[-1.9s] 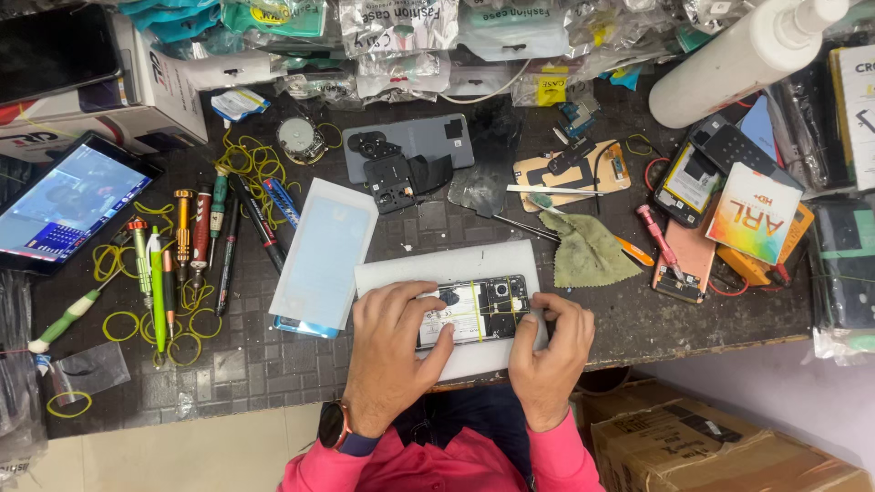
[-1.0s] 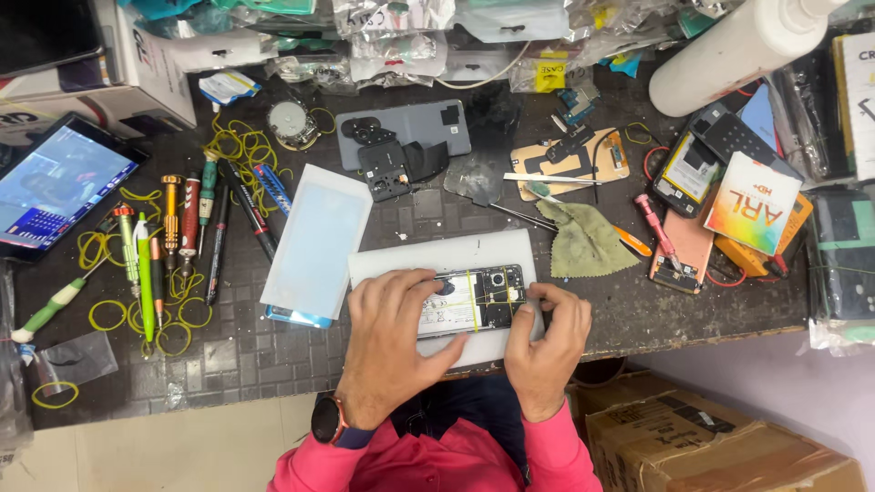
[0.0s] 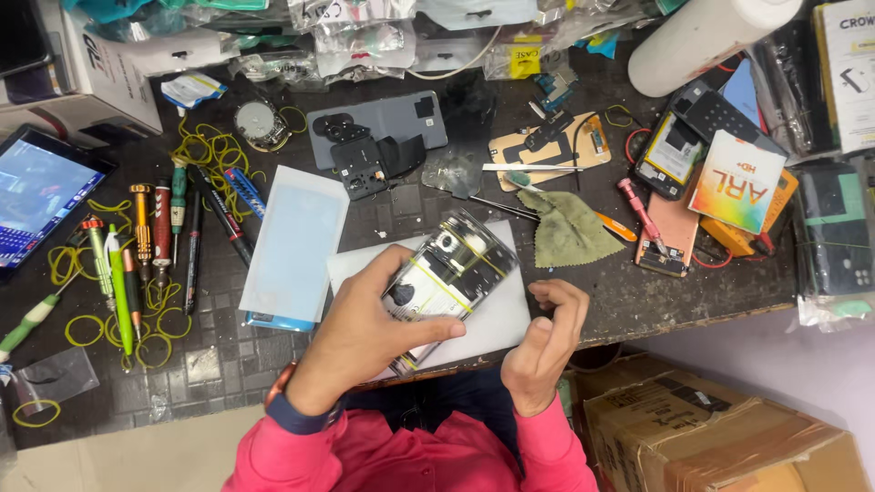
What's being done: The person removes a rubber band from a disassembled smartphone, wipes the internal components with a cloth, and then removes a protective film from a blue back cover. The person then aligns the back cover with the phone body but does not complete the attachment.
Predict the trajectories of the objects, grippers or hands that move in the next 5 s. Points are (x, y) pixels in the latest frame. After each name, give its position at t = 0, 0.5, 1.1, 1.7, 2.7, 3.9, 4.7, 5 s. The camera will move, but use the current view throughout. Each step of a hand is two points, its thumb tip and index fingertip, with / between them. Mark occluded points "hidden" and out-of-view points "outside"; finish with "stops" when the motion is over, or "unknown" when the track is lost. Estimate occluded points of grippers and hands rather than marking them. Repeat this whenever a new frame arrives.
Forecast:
smartphone with exposed internals: (440, 288) (404, 338) (429, 357) (425, 365) (426, 367) (420, 370) (386, 330) (428, 347)
yellow rubber band: (448, 277) (402, 313) (437, 329) (429, 343) (433, 332) (430, 333) (441, 335) (475, 291)
yellow rubber band: (407, 359) (411, 401) (427, 419) (414, 428) (414, 435) (409, 436) (408, 393) (424, 416)
yellow rubber band: (443, 284) (402, 332) (424, 356) (434, 359) (422, 352) (419, 358) (388, 312) (430, 335)
yellow rubber band: (477, 250) (403, 286) (435, 314) (438, 318) (439, 308) (437, 310) (370, 268) (435, 289)
left hand: (460, 329)/(434, 270) (424, 339)/(445, 333) (449, 364)/(462, 360) (415, 329)/(464, 359) (445, 343)/(457, 376) (450, 352)/(458, 365) (391, 318)/(425, 293) (433, 343)/(467, 312)
right hand: (542, 312)/(537, 285) (524, 321)/(535, 296) (458, 316)/(461, 305) (464, 329)/(467, 312) (467, 319)/(465, 302) (466, 331)/(452, 311) (478, 347)/(472, 338) (499, 294)/(497, 282)

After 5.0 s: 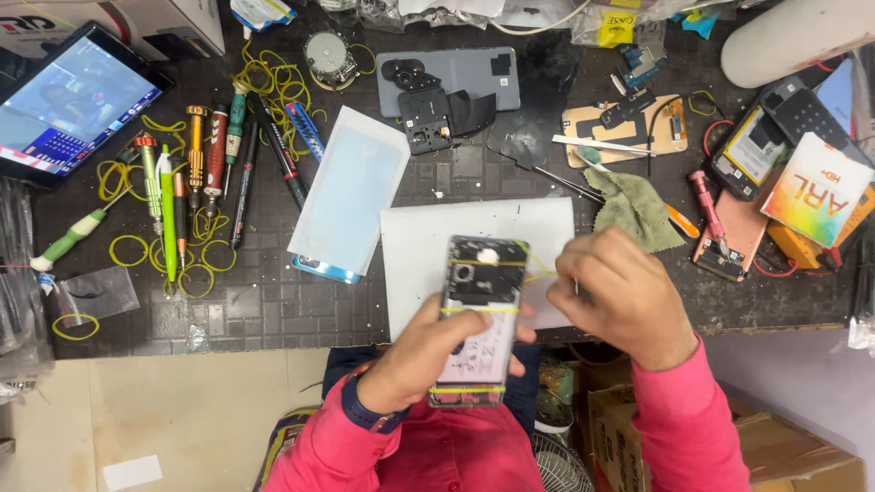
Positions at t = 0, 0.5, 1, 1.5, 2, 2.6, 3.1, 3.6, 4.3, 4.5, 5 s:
smartphone with exposed internals: (477, 321) (472, 314) (461, 267) (461, 262) (465, 267) (478, 271) (478, 275) (439, 254) (491, 298) (499, 310) (490, 305)
yellow rubber band: (541, 271) (563, 194) (566, 203) stops
yellow rubber band: (466, 390) (464, 382) (472, 331) (466, 330) (470, 338) (479, 354) (491, 359) hidden hidden hidden (592, 260)
yellow rubber band: (481, 309) (481, 300) (470, 247) (468, 240) (459, 252) (467, 253) (477, 250) (442, 230) (491, 286) (495, 298) (483, 296)
yellow rubber band: (488, 264) (478, 253) (455, 206) (454, 201) (454, 202) (465, 202) (468, 204) (416, 190) (499, 241) (501, 253) (503, 247)
left hand: (484, 318)/(520, 292) (471, 293)/(514, 274) (458, 242)/(496, 219) (467, 236)/(491, 213) (482, 238)/(495, 215) (494, 241)/(510, 218) (491, 234)/(513, 224) (432, 222)/(467, 196) (456, 246)/(528, 256) (468, 254)/(535, 277) (466, 253)/(526, 268)
right hand: (559, 277)/(563, 265) (573, 205)/(575, 186) (554, 244)/(568, 232) (490, 337)/(487, 316) (494, 344)/(492, 322) (481, 380)/(503, 354) (482, 383)/(520, 391) (580, 284)/(598, 294) (555, 247)/(561, 232) (522, 273)/(526, 253) (502, 297)/(503, 292)

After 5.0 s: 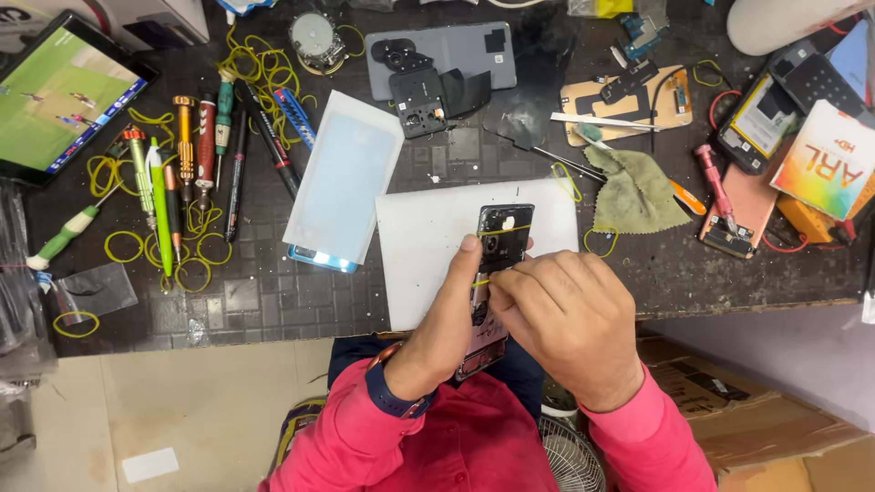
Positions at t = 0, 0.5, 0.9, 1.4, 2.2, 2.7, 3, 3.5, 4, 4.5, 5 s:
smartphone with exposed internals: (492, 291) (503, 297) (497, 293) (494, 297) (498, 305) (487, 297) (493, 295) (486, 293) (474, 289) (461, 282) (457, 279)
yellow rubber band: (484, 283) (492, 298) (487, 296) (493, 312) (484, 329) (476, 317) (479, 327) (462, 337) (459, 369) (465, 385) (467, 391)
yellow rubber band: (505, 231) (515, 238) (514, 234) (507, 248) (513, 250) (487, 228) (502, 237) (494, 242) (469, 228) (444, 217) (430, 212)
left hand: (467, 239)/(528, 251) (475, 244)/(527, 270) (474, 241)/(535, 258) (484, 256)/(528, 246) (483, 259)/(530, 257) (455, 237)/(515, 242) (475, 252)/(528, 244) (495, 282)/(529, 247) (476, 257)/(514, 233) (455, 241)/(496, 219) (442, 239)/(487, 208)
right hand: (504, 283)/(505, 278) (502, 309)/(504, 294) (471, 343)/(483, 295) (472, 347)/(497, 315) (469, 342)/(495, 346) (470, 407)/(489, 314) (476, 382)/(490, 320) (457, 388)/(474, 337) (461, 398)/(468, 363) (467, 397)/(478, 383) (476, 389)/(485, 394)

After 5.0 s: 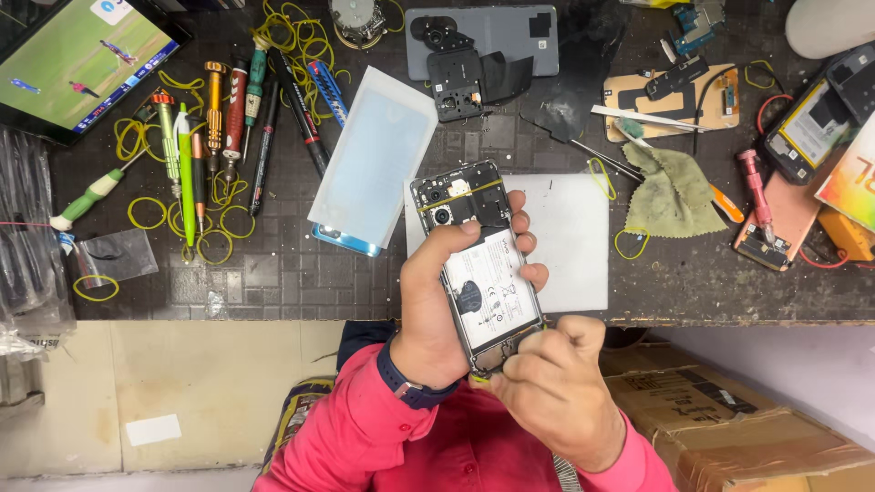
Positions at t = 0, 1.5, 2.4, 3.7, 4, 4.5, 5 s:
smartphone with exposed internals: (481, 268) (515, 269) (520, 261) (527, 274) (537, 281) (516, 303) (512, 303)
yellow rubber band: (481, 383) (662, 240) hidden (680, 213) (679, 221) stops
yellow rubber band: (459, 195) (498, 187) (519, 200) (533, 212) (546, 222) (535, 237) (539, 249)
left hand: (471, 225)/(518, 196) (521, 245)/(507, 200) (546, 256)/(498, 198) (566, 280)/(517, 205) (577, 289)/(527, 213) (514, 248)/(576, 232) (506, 246)/(560, 255)
right hand: (490, 381)/(501, 388) (652, 239)/(676, 240) (678, 243)/(699, 235) (680, 219)/(690, 202) (655, 244)/(658, 236) (577, 264)/(589, 243) (555, 256)/(565, 247)

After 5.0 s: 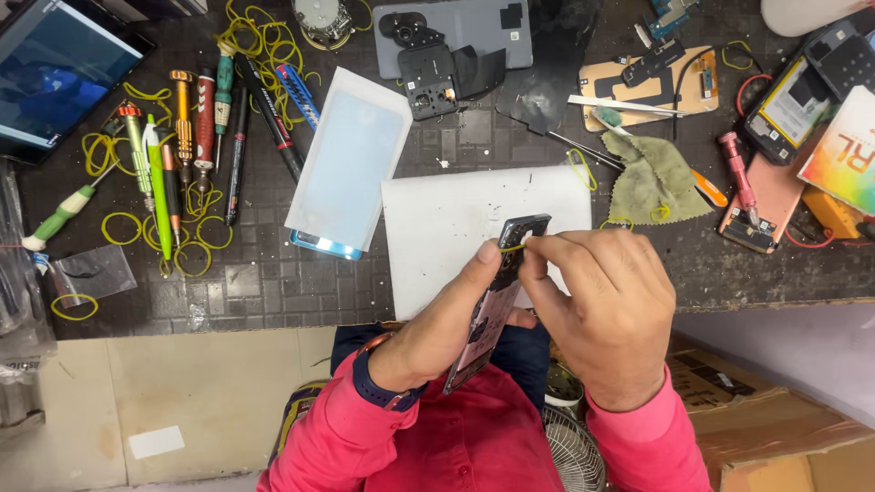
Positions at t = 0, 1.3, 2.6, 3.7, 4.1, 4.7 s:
smartphone with exposed internals: (495, 302) (504, 329) (507, 333) (519, 362) (518, 359) (499, 263)
yellow rubber band: (515, 247) (583, 219) (607, 191) stops
left hand: (485, 245)/(542, 251) (488, 269)/(555, 282) (449, 274)/(543, 273) (496, 331)/(545, 331) (486, 349)/(500, 332) (412, 281)/(397, 241)
right hand: (533, 253)/(541, 244) (597, 199)/(603, 210) (518, 355)/(520, 303) (521, 388)/(535, 318) (520, 385)/(532, 317) (521, 259)/(506, 228)

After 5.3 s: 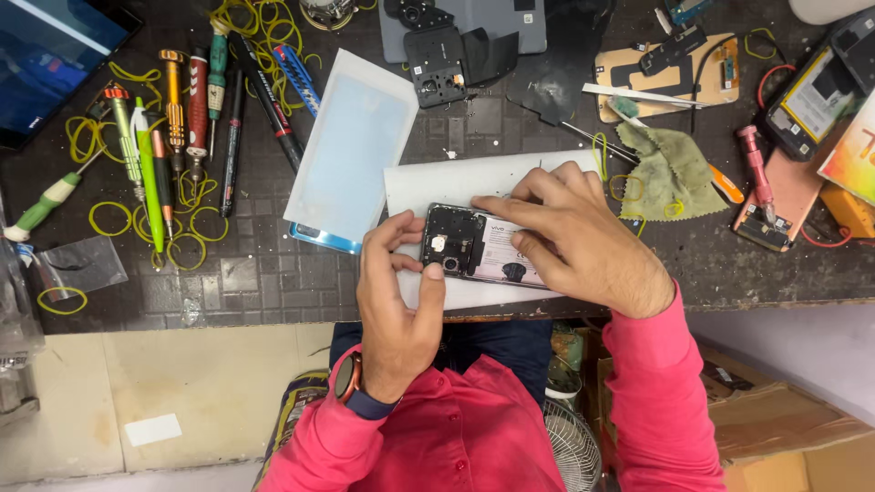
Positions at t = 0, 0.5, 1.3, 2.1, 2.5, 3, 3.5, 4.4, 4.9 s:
olive green cleaning cloth: (670, 175) (665, 170) (743, 208) (420, 256) (416, 253) (416, 252) (419, 254) (423, 259) (436, 243)
left hand: (435, 263)/(407, 212) (457, 275)/(412, 204) (454, 288)/(409, 194) (451, 292)/(406, 194) (450, 294)/(403, 193) (451, 293)/(404, 192) (454, 292)/(404, 192) (455, 291)/(405, 192) (455, 295)/(409, 202)
right hand: (517, 239)/(478, 201) (603, 192)/(602, 155) (743, 179)/(752, 186) (462, 277)/(439, 260) (462, 274)/(438, 257) (463, 271)/(438, 258) (460, 275)/(438, 264) (458, 275)/(436, 259) (483, 259)/(469, 235)

